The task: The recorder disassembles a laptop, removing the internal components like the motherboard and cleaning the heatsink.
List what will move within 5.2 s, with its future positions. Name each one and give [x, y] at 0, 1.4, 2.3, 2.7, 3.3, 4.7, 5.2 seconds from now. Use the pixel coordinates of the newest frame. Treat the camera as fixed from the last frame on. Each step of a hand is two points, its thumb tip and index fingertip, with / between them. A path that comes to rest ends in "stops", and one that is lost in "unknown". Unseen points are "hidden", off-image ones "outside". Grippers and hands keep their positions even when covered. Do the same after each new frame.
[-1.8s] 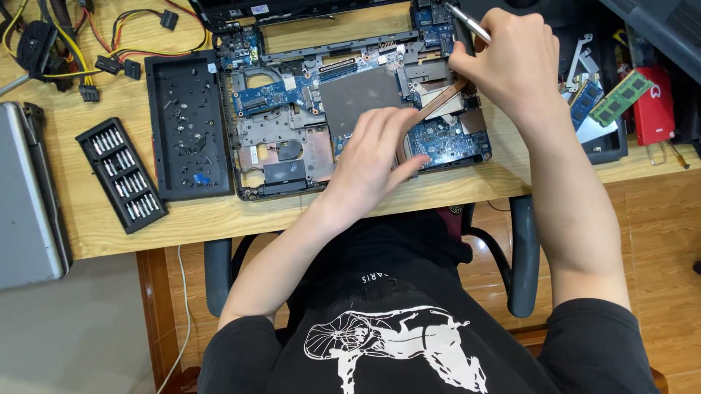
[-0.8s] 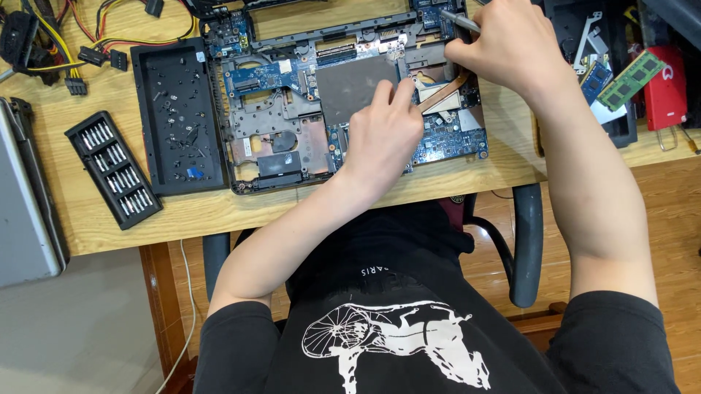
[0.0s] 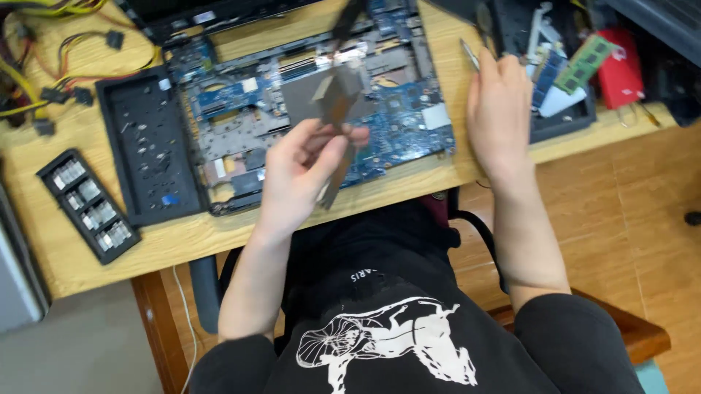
copper heatsink with black fins: [338, 107] [306, 187] [292, 185] [298, 182] [294, 188] [278, 201] [294, 201]
silver precision screwdriver: [471, 56] [468, 90] stops
yellow-handled cleaning brush: [485, 26] [512, 103] [363, 211] [357, 205] [362, 199] [351, 226] [345, 241]
left hand: [336, 143]/[343, 128] [300, 182]/[326, 157] [306, 184]/[315, 155] [268, 178]/[312, 155] [270, 182]/[307, 153] [286, 223]/[261, 158] [306, 231]/[270, 158]
right hand: [477, 77]/[480, 58] [510, 74]/[516, 74] [382, 228]/[370, 207] [377, 225]/[360, 203] [378, 222]/[364, 199] [375, 245]/[360, 215] [377, 243]/[357, 223]

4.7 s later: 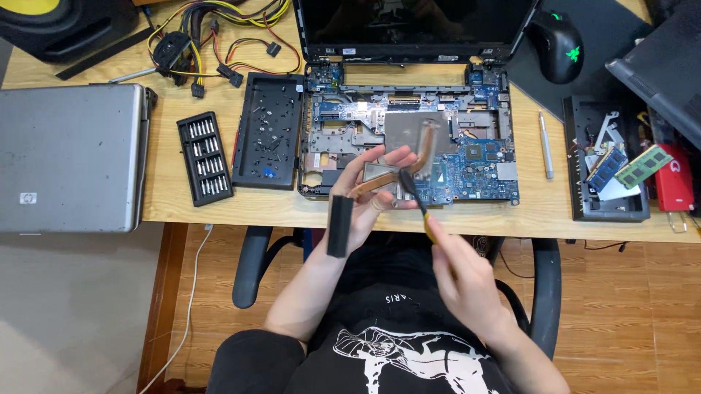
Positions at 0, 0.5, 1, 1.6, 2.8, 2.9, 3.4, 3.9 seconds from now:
copper heatsink with black fins: [383, 180] [391, 187] [381, 192] [378, 184] [387, 186] [391, 187] [400, 199] [402, 197]
yellow-handled cleaning brush: [427, 222] [420, 231] [484, 191] [452, 218] [496, 203] [470, 219] [442, 232] [415, 254]
left hand: [385, 196]/[381, 147] [393, 212]/[383, 152] [375, 216]/[382, 152] [368, 201]/[379, 147] [381, 201]/[381, 146] [397, 207]/[387, 150] [403, 215]/[407, 161] [407, 212]/[400, 158]
right hand: [438, 250]/[436, 217] [441, 247]/[433, 220] [484, 221]/[481, 194] [473, 233]/[466, 208] [496, 229]/[494, 204] [476, 239]/[473, 213] [446, 258]/[438, 230] [430, 274]/[419, 250]

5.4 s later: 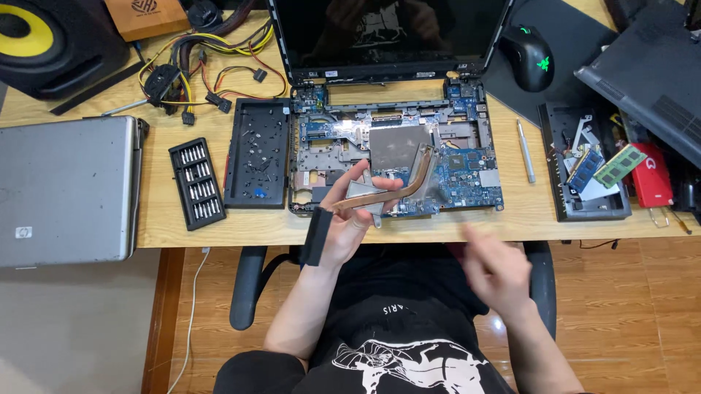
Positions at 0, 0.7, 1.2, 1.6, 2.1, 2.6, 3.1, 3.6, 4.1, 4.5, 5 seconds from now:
copper heatsink with black fins: [372, 199] [388, 214] [397, 222] [402, 228] [387, 219] [410, 203] [423, 222] [439, 227] [439, 225] [460, 246] [463, 243]
yellow-handled cleaning brush: [460, 224] [476, 212] [439, 214] [477, 189] [512, 154] stops
left hand: [361, 215]/[366, 164] [387, 205]/[400, 182] [403, 229]/[415, 206] [407, 233]/[421, 215] [387, 203]/[395, 199] [375, 208]/[383, 176] [365, 206]/[375, 195] outside unknown
right hand: [473, 243]/[472, 221] [481, 236]/[480, 204] [458, 229]/[449, 203] [488, 205]/[485, 180] [485, 203]/[480, 191] [449, 247]/[443, 243] [479, 243]/[474, 238] [508, 235]/[497, 231] [502, 229]/[492, 230] [509, 238]/[500, 243] [530, 225]/[509, 235]

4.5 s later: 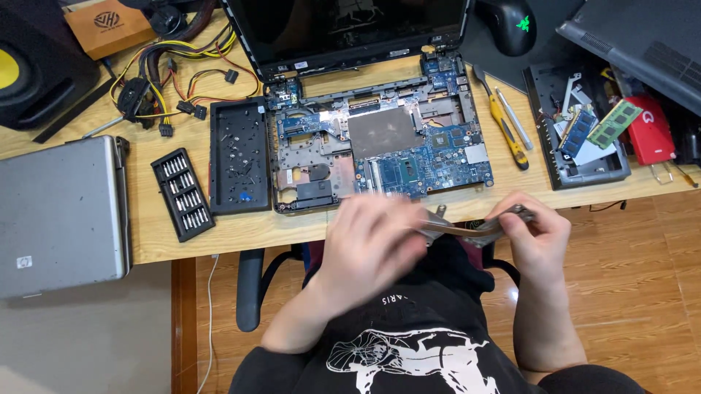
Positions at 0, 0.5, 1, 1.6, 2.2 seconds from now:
copper heatsink with black fins: [449, 228] [454, 223] [471, 195] [494, 212] [419, 200]
left hand: [425, 264]/[423, 238] [408, 226]/[418, 218] [417, 230]/[425, 214] [450, 265]/[460, 220] [401, 233]/[405, 210]
right hand: [502, 214]/[493, 219] [520, 199]/[501, 211] [528, 183]/[514, 167] [538, 182]/[522, 170] [487, 180]/[477, 182]

